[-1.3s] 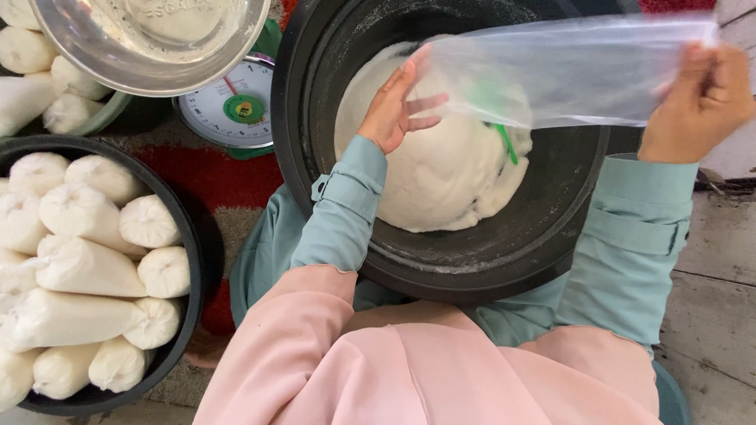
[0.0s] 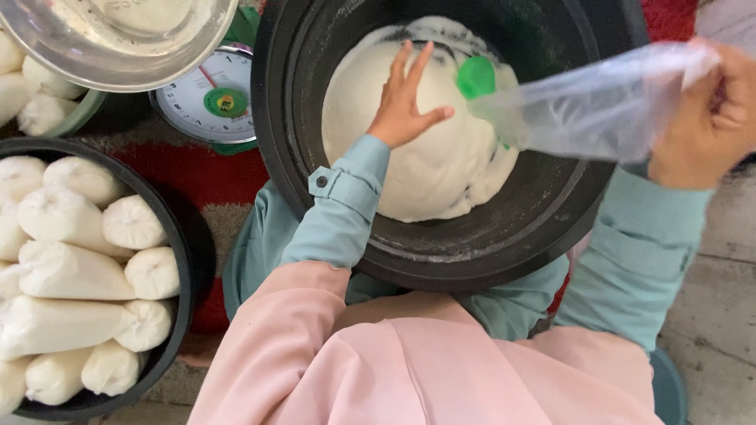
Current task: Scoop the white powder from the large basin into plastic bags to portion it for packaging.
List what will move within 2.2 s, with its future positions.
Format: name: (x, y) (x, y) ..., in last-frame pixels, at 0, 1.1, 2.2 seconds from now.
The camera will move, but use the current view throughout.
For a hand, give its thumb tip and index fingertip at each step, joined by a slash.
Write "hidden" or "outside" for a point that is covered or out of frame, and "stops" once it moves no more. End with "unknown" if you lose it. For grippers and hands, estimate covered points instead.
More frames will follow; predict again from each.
clear empty plastic bag: (597, 109) (623, 222) (610, 237)
left hand: (453, 107)/(434, 44) (430, 75)/(432, 65) (417, 76)/(419, 62)
right hand: (689, 63)/(668, 60) (641, 278)/(640, 275) (511, 125)/(513, 125)

